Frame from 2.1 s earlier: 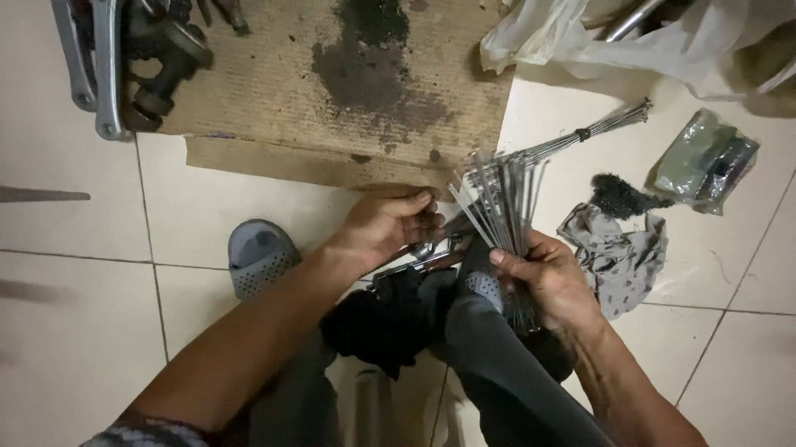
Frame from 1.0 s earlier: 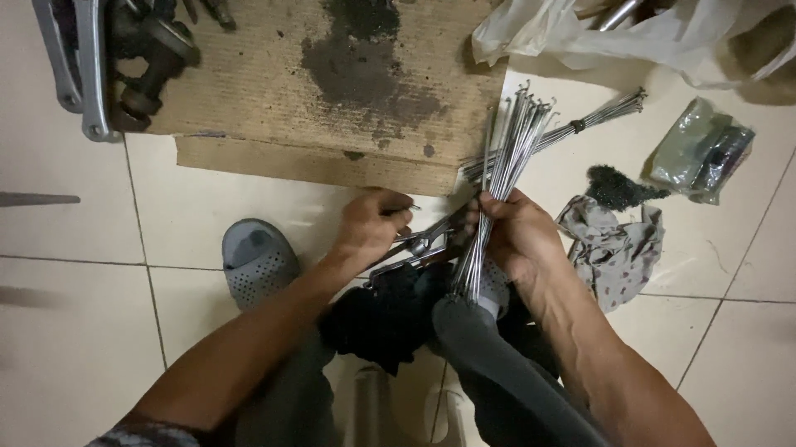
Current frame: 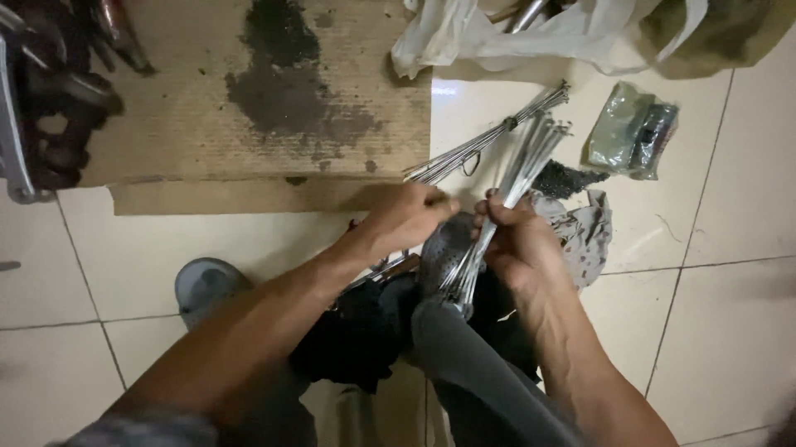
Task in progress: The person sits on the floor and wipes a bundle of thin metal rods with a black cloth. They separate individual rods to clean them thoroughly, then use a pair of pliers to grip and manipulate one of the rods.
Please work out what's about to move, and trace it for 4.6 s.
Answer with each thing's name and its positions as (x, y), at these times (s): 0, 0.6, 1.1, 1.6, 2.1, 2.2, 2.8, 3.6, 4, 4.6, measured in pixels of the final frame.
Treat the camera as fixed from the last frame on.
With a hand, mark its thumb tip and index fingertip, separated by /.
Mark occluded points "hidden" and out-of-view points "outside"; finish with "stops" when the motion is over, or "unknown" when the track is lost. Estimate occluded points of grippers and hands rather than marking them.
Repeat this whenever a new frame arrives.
loose bundle of metal spokes: (504, 209) (415, 186) (386, 175) stops
single metal spoke: hidden hidden hidden hidden hidden hidden hidden hidden (380, 166) (347, 174)
dark steel wool pad: (563, 180) (563, 180) (563, 180) (548, 178) (559, 174) (554, 167) (504, 183) (512, 189) (533, 177) (492, 203)
left hand: (459, 205)/(453, 211) (408, 250)/(402, 244) (363, 225)/(349, 218) (353, 217)/(346, 224) (358, 223)/(354, 212) (358, 224)/(354, 215) (352, 213)/(350, 209) (353, 213)/(349, 209) (347, 211)/(346, 204) (324, 219)/(328, 211)
right hand: (491, 202)/(494, 195) (403, 189)/(405, 182) (396, 208)/(412, 193) (532, 198)/(563, 167) (542, 176)/(571, 174) (538, 174)/(561, 169) (470, 201)/(517, 156) (493, 218)/(514, 170) (505, 204)/(548, 150) (380, 294)/(384, 278)

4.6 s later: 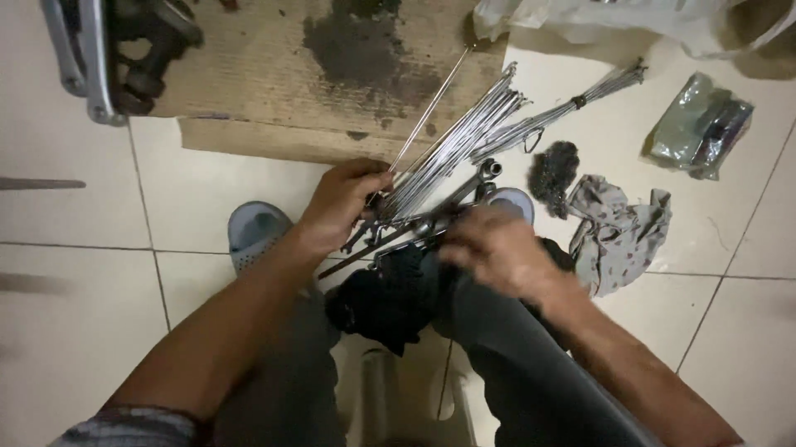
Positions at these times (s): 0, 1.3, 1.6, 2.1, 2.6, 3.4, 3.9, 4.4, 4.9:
single metal spoke: (419, 127) hidden (402, 132) (390, 114) (432, 167) (412, 143) (398, 154) (413, 144) (403, 164)
black cloth with white logo: (383, 302) (385, 301) (386, 300) (412, 260) (407, 245) (393, 207) (428, 153) (392, 201) (387, 207)
left hand: (394, 168)/(391, 164) (397, 194)/(403, 181) (379, 195)/(380, 183) (353, 223)/(365, 209) (382, 229)/(393, 220) (357, 219)/(365, 216) (313, 236)/(319, 231) (340, 238)/(353, 236) (345, 245)/(357, 236)
right hand: (437, 249)/(441, 235) (413, 338)/(402, 292) (423, 331)/(408, 327) (465, 232)/(451, 203) (389, 205)/(398, 200) (365, 152)/(379, 156) (477, 41)/(483, 43) (426, 93)/(429, 82) (371, 190)/(381, 190)

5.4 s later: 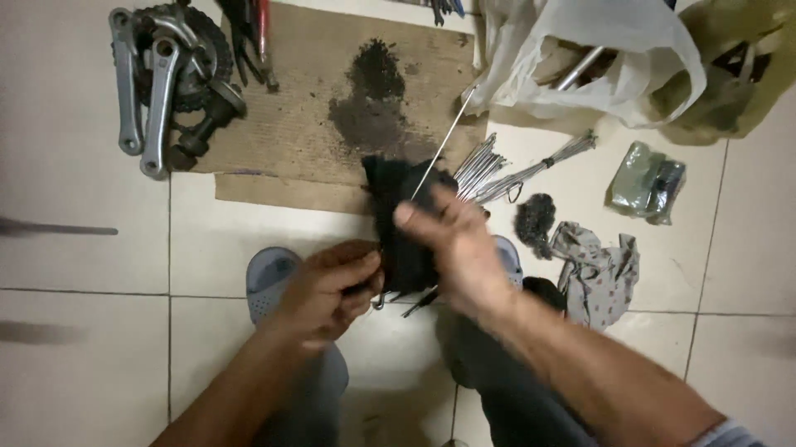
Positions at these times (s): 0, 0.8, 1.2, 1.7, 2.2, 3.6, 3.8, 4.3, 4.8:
single metal spoke: (422, 183) (369, 151) (380, 173) (360, 171) (325, 162) (452, 169) (447, 190) (457, 171) (460, 165)
black cloth with white logo: (405, 223) (389, 241) (389, 241) (383, 235) (386, 241) (408, 201) (431, 174) (412, 199) (409, 196)
left hand: (378, 249)/(384, 265) (378, 124)/(371, 120) (383, 158)/(386, 160) (364, 149)/(362, 150) (313, 121)/(307, 128) (399, 272)/(397, 258) (386, 283)/(386, 271) (397, 269)/(400, 261) (406, 242)/(412, 232)
right hand: (426, 173)/(429, 172) (384, 277)/(374, 266) (387, 215)/(378, 203) (373, 247)/(369, 234) (377, 262)/(363, 239) (437, 163)/(434, 166) (500, 112)/(494, 120) (435, 197)/(436, 163) (436, 187)/(435, 163)

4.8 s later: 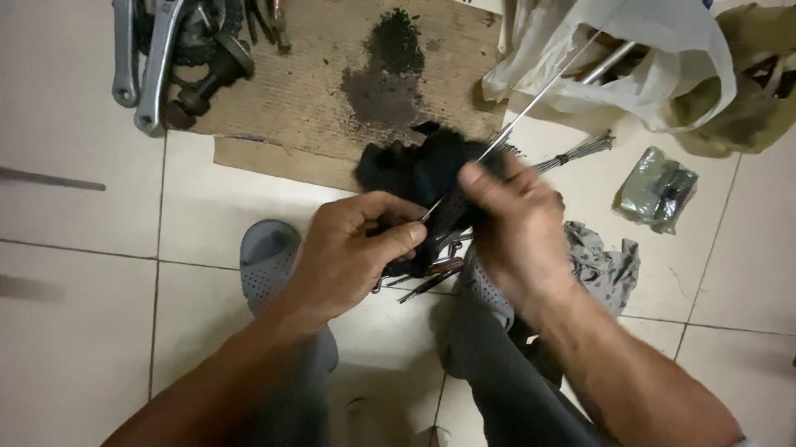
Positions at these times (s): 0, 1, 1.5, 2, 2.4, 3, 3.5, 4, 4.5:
single metal spoke: (488, 151) (511, 135) (472, 192) (365, 210) (327, 207) (363, 170) (391, 142) (399, 157) (347, 167)
black cloth with white logo: (429, 180) (441, 168) (483, 158) (451, 193) (463, 199) (450, 204) (403, 230) (409, 248) (410, 240)
left hand: (421, 229)/(427, 219) (420, 226)/(425, 239) (366, 265)/(367, 270) (400, 211)/(400, 205) (377, 201)/(387, 189) (385, 185)/(394, 179) (398, 97)/(401, 94) (409, 160)/(402, 159) (354, 179)/(358, 184)
right hand: (461, 173)/(459, 147) (481, 164)/(480, 139) (582, 118)/(588, 110) (484, 192)/(486, 183) (513, 194)/(504, 179) (511, 172)/(495, 163) (390, 255)/(400, 268) (404, 252)/(402, 261) (433, 297)/(422, 290)

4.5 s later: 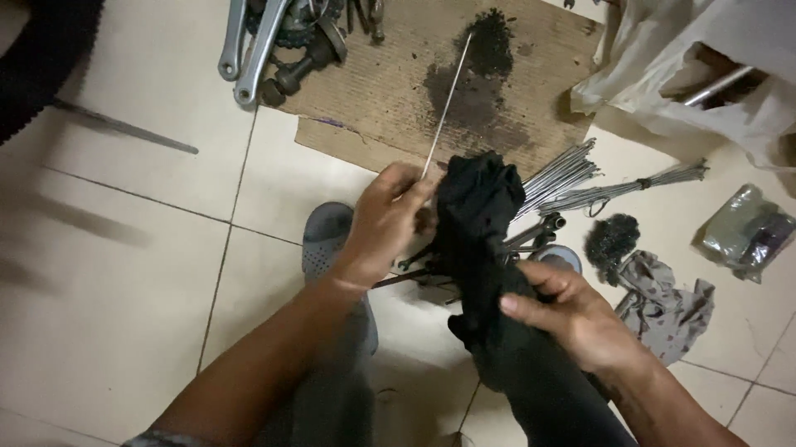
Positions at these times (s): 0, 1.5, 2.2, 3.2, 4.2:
single metal spoke: (429, 161) (313, 168) (314, 171) (466, 157) hidden
black cloth with white logo: (481, 242) (375, 139) (418, 98) (553, 190) (478, 305)
frayed black cloth: (623, 360) (623, 360) (623, 360) (623, 360) (598, 376)
left hand: (437, 174)/(435, 179) (338, 167)/(339, 184) (332, 188)/(333, 190) (496, 197)/(500, 160) (481, 340)/(485, 327)
right hand: (499, 303)/(486, 294) (342, 132)/(392, 96) (422, 109)/(427, 86) (590, 189)/(585, 155) (571, 370)/(582, 381)

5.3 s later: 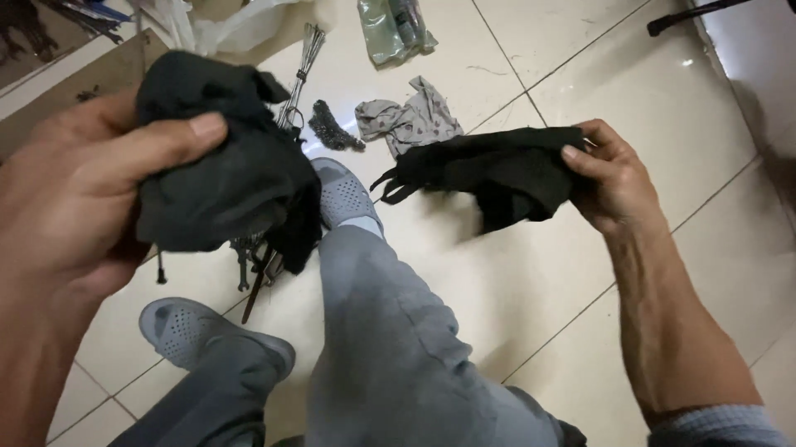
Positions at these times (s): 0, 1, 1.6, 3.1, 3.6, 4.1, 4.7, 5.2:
single metal spoke: (152, 161) hidden hidden outside outside outside outside outside
black cloth with white logo: (224, 161) (413, 116) (360, 119) stops
frayed black cloth: (498, 174) (620, 241) (530, 93) outside outside outside outside outside
left hand: (212, 129)/(226, 99) (454, 53)/(451, 46) (141, 155)/(162, 135) outside outside (1, 275)/(9, 258) (16, 270)/(16, 258) (10, 286)/(9, 277)
right hand: (562, 153)/(576, 142) (732, 236)/(749, 234) outside (58, 166)/(43, 161) outside outside outside outside

